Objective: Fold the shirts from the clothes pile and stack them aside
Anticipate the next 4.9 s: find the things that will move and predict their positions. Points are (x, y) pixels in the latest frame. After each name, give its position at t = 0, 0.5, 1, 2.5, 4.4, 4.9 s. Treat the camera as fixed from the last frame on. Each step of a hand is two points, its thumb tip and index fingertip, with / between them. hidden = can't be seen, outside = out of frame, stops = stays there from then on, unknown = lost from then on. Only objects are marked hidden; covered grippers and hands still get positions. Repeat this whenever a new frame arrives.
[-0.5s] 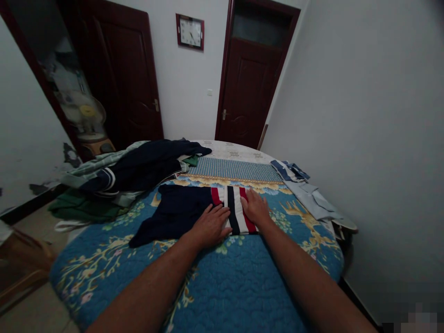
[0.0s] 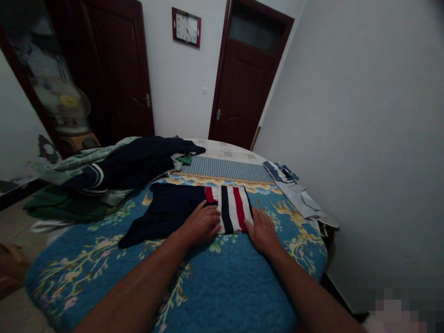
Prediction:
navy shirt with red and white stripes: (198, 207) (198, 212) (195, 214) (180, 210) (182, 208) (224, 211)
left hand: (219, 225)/(221, 223) (195, 205)/(200, 203) (197, 197)/(202, 197) (201, 211)/(205, 199) (197, 216)/(197, 198) (201, 209)/(204, 199)
right hand: (247, 220)/(252, 209) (246, 203)/(247, 202) (228, 186)/(229, 184) (205, 206)/(205, 196) (213, 198)/(213, 196) (249, 199)/(248, 199)

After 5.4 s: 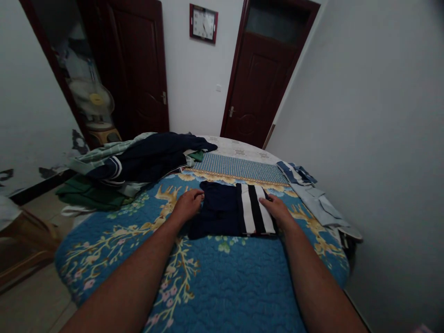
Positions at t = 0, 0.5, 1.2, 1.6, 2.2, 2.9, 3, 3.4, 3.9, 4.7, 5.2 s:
navy shirt with red and white stripes: (234, 211) (227, 209) (214, 210) (209, 207) (215, 206) (216, 210) (216, 212) (213, 209) stops
left hand: (202, 195)/(206, 193) (201, 194)/(205, 191) (210, 204)/(210, 187) (200, 199)/(206, 190) (214, 205)/(215, 193) (211, 208)/(204, 195) (211, 208)/(204, 195) (214, 210)/(205, 195) (214, 209)/(207, 197) (219, 199)/(219, 188) (213, 194)/(209, 185)
right hand: (261, 199)/(260, 199) (241, 186)/(244, 183) (224, 203)/(220, 196) (215, 209)/(214, 197) (218, 208)/(218, 195) (213, 196)/(210, 189) (210, 196)/(208, 189) (202, 189)/(201, 183) (215, 179)/(214, 182) (216, 219)/(221, 200) (215, 218)/(221, 200)

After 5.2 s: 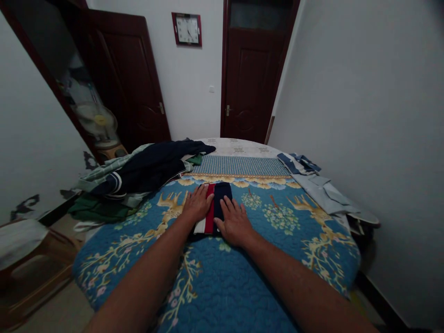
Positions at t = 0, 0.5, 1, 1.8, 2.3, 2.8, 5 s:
navy shirt with red and white stripes: (213, 208) (213, 209) (214, 207) (220, 198) (201, 196) (218, 195) (327, 186)
left hand: (212, 196)/(208, 186) (198, 217)/(201, 203) (200, 209)/(205, 204) (210, 190)/(220, 190) (188, 193)/(199, 184) (197, 188)/(200, 181) (208, 199)/(210, 195)
right hand: (215, 219)/(220, 200) (227, 206)/(230, 192) (228, 198)/(229, 195) (214, 197)/(210, 189) (221, 202)/(216, 211) (244, 190)/(239, 188) (353, 194)/(367, 190)

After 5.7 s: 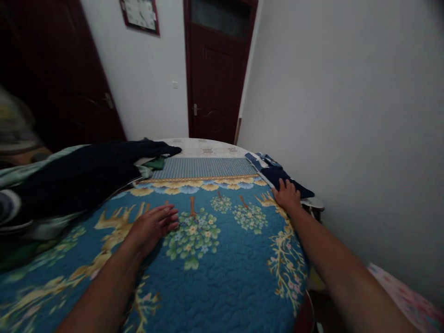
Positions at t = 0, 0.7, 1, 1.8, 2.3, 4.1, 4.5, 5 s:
navy polo shirt with white trim: (80, 178) (80, 178) (80, 178) (95, 172) (155, 198) (177, 213) (175, 213) (177, 207)
left hand: (172, 211)/(173, 207) (101, 204)/(107, 206) (25, 221)/(20, 221) (81, 204)/(72, 199) (197, 235)/(204, 232) (145, 205)/(148, 201) (148, 208)/(149, 200) (143, 199)/(143, 199)

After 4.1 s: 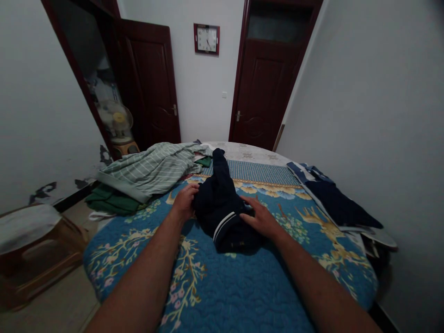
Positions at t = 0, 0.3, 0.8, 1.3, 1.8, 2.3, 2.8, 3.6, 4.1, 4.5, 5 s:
navy polo shirt with white trim: (221, 203) (219, 203) (221, 199) (237, 197) (228, 195) (223, 194) (230, 192) (230, 192) (228, 189) (221, 190) (216, 192)
left hand: (200, 192)/(201, 189) (201, 194)/(201, 188) (199, 187)/(197, 187) (206, 206)/(203, 200) (186, 187)/(188, 189) (185, 186)/(186, 185) (165, 186)/(157, 179) (218, 222)/(224, 223) (176, 191)/(177, 188) (213, 208)/(204, 204) (231, 222)/(234, 211)
right hand: (242, 215)/(239, 198) (235, 231)/(227, 210) (260, 201)/(256, 196) (300, 198)/(304, 191) (261, 201)/(259, 191) (260, 189)/(256, 183) (309, 195)/(307, 195) (308, 195)/(309, 194) (269, 209)/(261, 197) (249, 247)/(247, 241) (244, 247)/(235, 247)

